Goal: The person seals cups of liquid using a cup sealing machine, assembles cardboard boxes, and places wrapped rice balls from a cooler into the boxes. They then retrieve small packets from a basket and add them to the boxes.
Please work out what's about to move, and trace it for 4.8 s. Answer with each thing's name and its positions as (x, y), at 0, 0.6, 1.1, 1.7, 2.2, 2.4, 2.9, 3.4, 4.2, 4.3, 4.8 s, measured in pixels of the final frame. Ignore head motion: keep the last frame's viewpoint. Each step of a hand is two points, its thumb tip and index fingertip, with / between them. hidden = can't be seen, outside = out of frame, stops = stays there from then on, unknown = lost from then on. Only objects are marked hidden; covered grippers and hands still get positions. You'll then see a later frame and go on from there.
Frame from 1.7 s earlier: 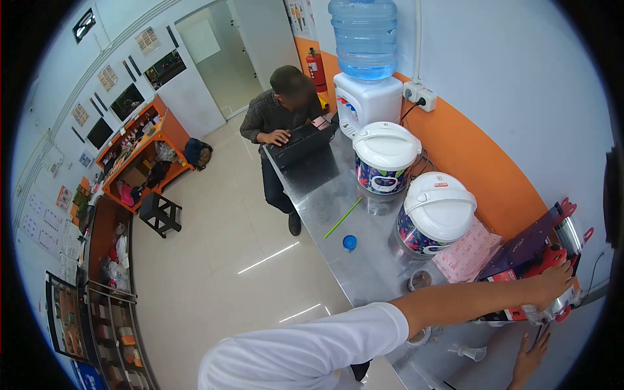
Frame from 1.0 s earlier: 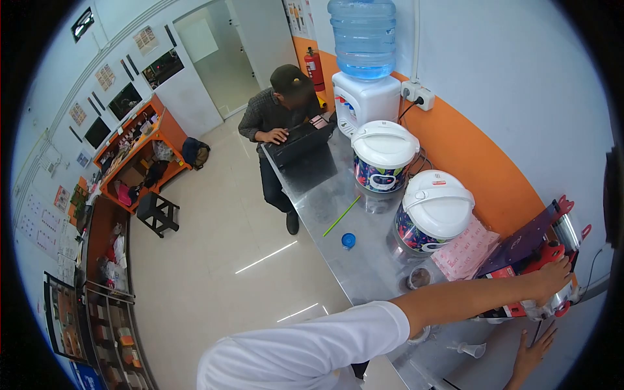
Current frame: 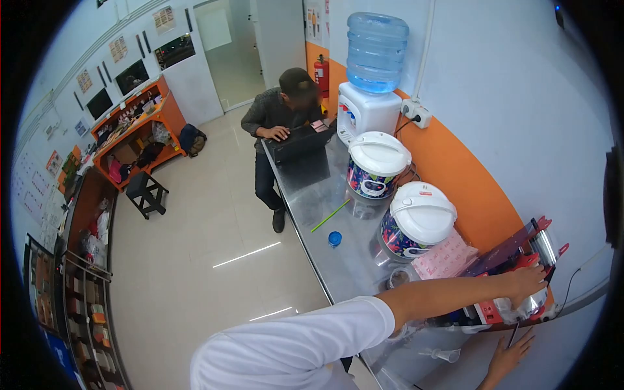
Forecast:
sealed plastic cup of dark drink: hidden hidden hidden hidden hidden hidden (477, 319) (477, 319) (470, 308) (467, 308) (458, 316)
cup sealer lever with black grip: (513, 335) (565, 309) (565, 287) stops
cup sealer's sliding metal tray: hidden (455, 309) (455, 309) (457, 302) (459, 315) (455, 319) (449, 318) stops
left hand: (512, 311)/(544, 283) (514, 310)/(543, 288) (515, 308)/(547, 285) (516, 308)/(548, 292) (489, 327)/(519, 316) (488, 327)/(511, 319) (511, 326)/(533, 307) (451, 296)/(449, 291) (454, 291)/(454, 298) (455, 293)/(455, 297) (455, 292)/(459, 291)
right hand: (508, 342)/(533, 330) (579, 270)/(579, 266) (468, 323)/(468, 321) (465, 302)/(461, 304) (452, 315)/(448, 318) (442, 323)/(438, 325) (435, 329)/(433, 331) (428, 334)/(426, 335) (454, 315)/(474, 306) stops

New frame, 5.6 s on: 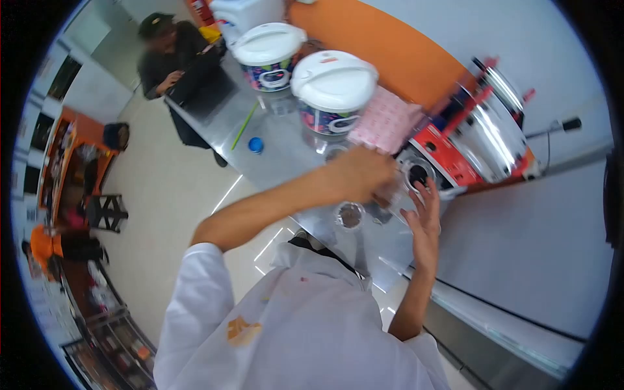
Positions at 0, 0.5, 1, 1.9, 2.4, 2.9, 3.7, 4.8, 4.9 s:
sealed plastic cup of dark drink: (384, 190) (299, 173) (309, 182) (247, 237) (131, 352) (90, 342) (66, 323) (71, 322) (73, 323)
sealed plastic cup of dark drink: (350, 214) (352, 218) (343, 197) (309, 230) (147, 307) (91, 317) (65, 307) (71, 313) (73, 315)
sealed plastic cup of dark drink: (336, 155) (336, 155) (336, 162) (284, 200) (128, 307) (85, 324) (64, 315) (72, 321) (74, 322)
left hand: (377, 198)/(385, 178) (309, 195)/(300, 161) (302, 199)/(317, 180) (259, 263)/(271, 215) (154, 357)/(130, 323) (103, 345)/(90, 329) (71, 322)/(68, 317) (73, 320)/(72, 319) (75, 321)/(75, 320)
right hand: (405, 213)/(428, 182) (347, 236)/(368, 213) (335, 209)/(344, 185) (286, 233)/(281, 201) (144, 323)/(134, 307) (92, 321)/(88, 322) (65, 309)/(65, 314) (70, 313)/(71, 318) (72, 314)/(74, 319)

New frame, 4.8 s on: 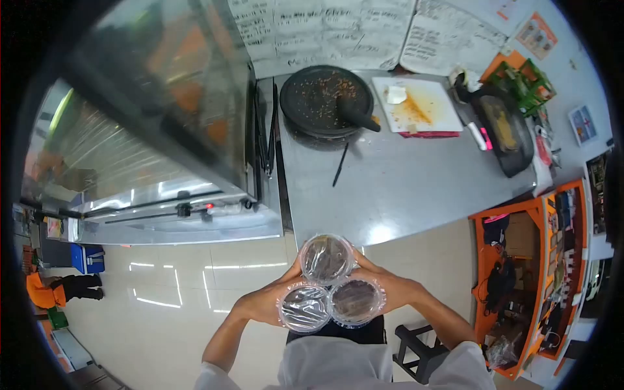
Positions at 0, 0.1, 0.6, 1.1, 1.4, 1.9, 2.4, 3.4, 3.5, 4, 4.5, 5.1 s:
sealed plastic cup of dark drink: (304, 307) (306, 259) (308, 169) (293, 170) (289, 151) (287, 159) (311, 173) hidden hidden hidden hidden hidden
sealed plastic cup of dark drink: (356, 300) (351, 260) (342, 170) (368, 160) (366, 148) stops
sealed plastic cup of dark drink: (326, 259) (323, 217) (316, 141) stops
black pen: (340, 164) (340, 164) (340, 164) (340, 164) (340, 164) (337, 168) (400, 162) hidden hidden hidden hidden hidden
left hand: (304, 330)/(326, 281) (306, 290)/(324, 243) (311, 203)/(313, 169) (314, 185)/(279, 173) (310, 161)/(275, 151) (307, 174)/(281, 164) (329, 189)/(298, 181) outside outside (140, 359)/(145, 360) (182, 230)/(180, 225) (185, 218)/(186, 217)
right hand: (357, 318)/(337, 279) (357, 277)/(334, 239) (347, 184)/(329, 158) (360, 174)/(362, 143) (355, 161)/(369, 136) (340, 185)/(340, 177) (413, 181)/(412, 173) (180, 328)/(178, 324) (202, 318)/(200, 313) (196, 249)/(197, 245) (183, 219)/(185, 214) (185, 219)/(172, 210)

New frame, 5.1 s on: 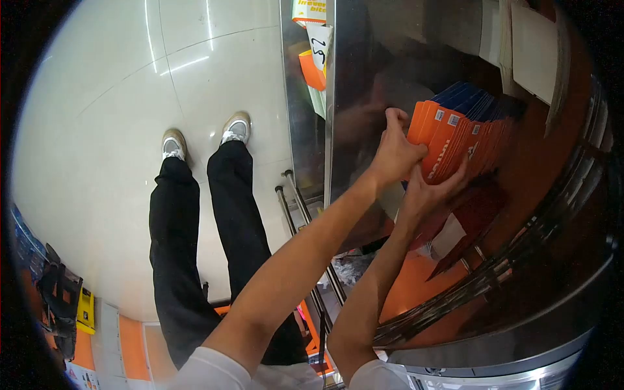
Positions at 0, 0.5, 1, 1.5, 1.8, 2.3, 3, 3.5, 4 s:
orange and blue cardboard box: hidden hidden hidden hidden (416, 145) hidden hidden outside outside
orange and blue cardboard box: hidden hidden hidden hidden (415, 145) (131, 373) outside outside outside
orange and blue cardboard box: hidden hidden hidden hidden (415, 145) (131, 373) outside outside outside
left hand: (422, 144)/(415, 123) (440, 139)/(441, 142) (440, 145)/(435, 153) (430, 160)/(427, 163) (414, 140)/(404, 148) (103, 386)/(96, 344) unknown
right hand: (425, 158)/(467, 152) (436, 150)/(466, 147) (439, 153)/(469, 150) (448, 155)/(467, 147) (447, 159)/(470, 154) (284, 323)/(309, 297) outside outside outside

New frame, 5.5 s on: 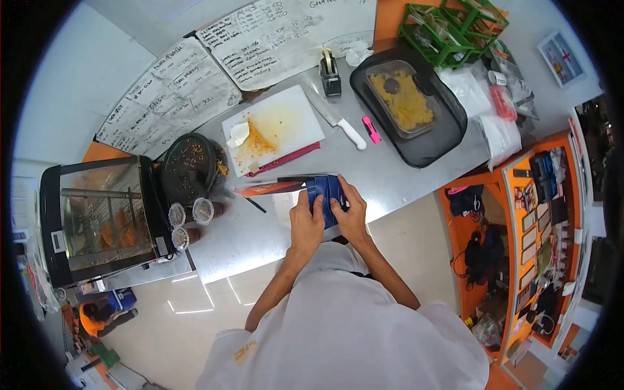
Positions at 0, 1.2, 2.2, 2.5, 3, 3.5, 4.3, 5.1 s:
orange and blue cardboard box: (314, 197) (348, 152) (337, 165) (348, 167) (354, 171) (351, 161) (274, 252) hidden
orange and blue cardboard box: (314, 197) (295, 221) (312, 208) (303, 205) (308, 191) (302, 179) (240, 243) hidden
orange and blue cardboard box: (314, 197) (298, 222) (256, 227) (254, 223) (256, 211) (255, 200) (213, 239) hidden
left hand: (320, 195)/(316, 199) (274, 212)/(279, 223) (285, 208)/(278, 210) (281, 210)/(274, 206) (284, 196)/(277, 193) (281, 180)/(276, 180) (224, 338)/(214, 329) (216, 357)/(220, 357)
right hand: (333, 201)/(341, 176) (323, 250)/(297, 207) (358, 192)/(353, 179) (364, 176)/(359, 171) (366, 200)/(361, 189) (329, 171)/(336, 171) (232, 301)/(235, 300) (155, 305)/(156, 303)

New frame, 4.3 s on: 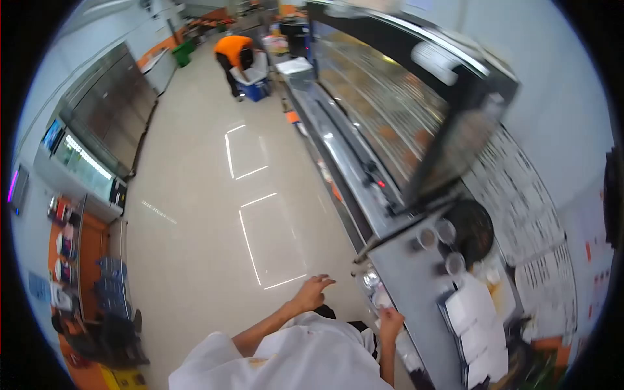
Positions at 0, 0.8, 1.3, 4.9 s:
blue cooler lid with white underside: hidden (313, 22) (313, 22) (359, 19)
left hand: (327, 296)/(337, 284) (234, 229)/(234, 234) (236, 153)/(237, 157) outside
right hand: (385, 310)/(385, 312) (308, 164)/(309, 164) (282, 57)/(283, 59) (341, 28)/(351, 33)

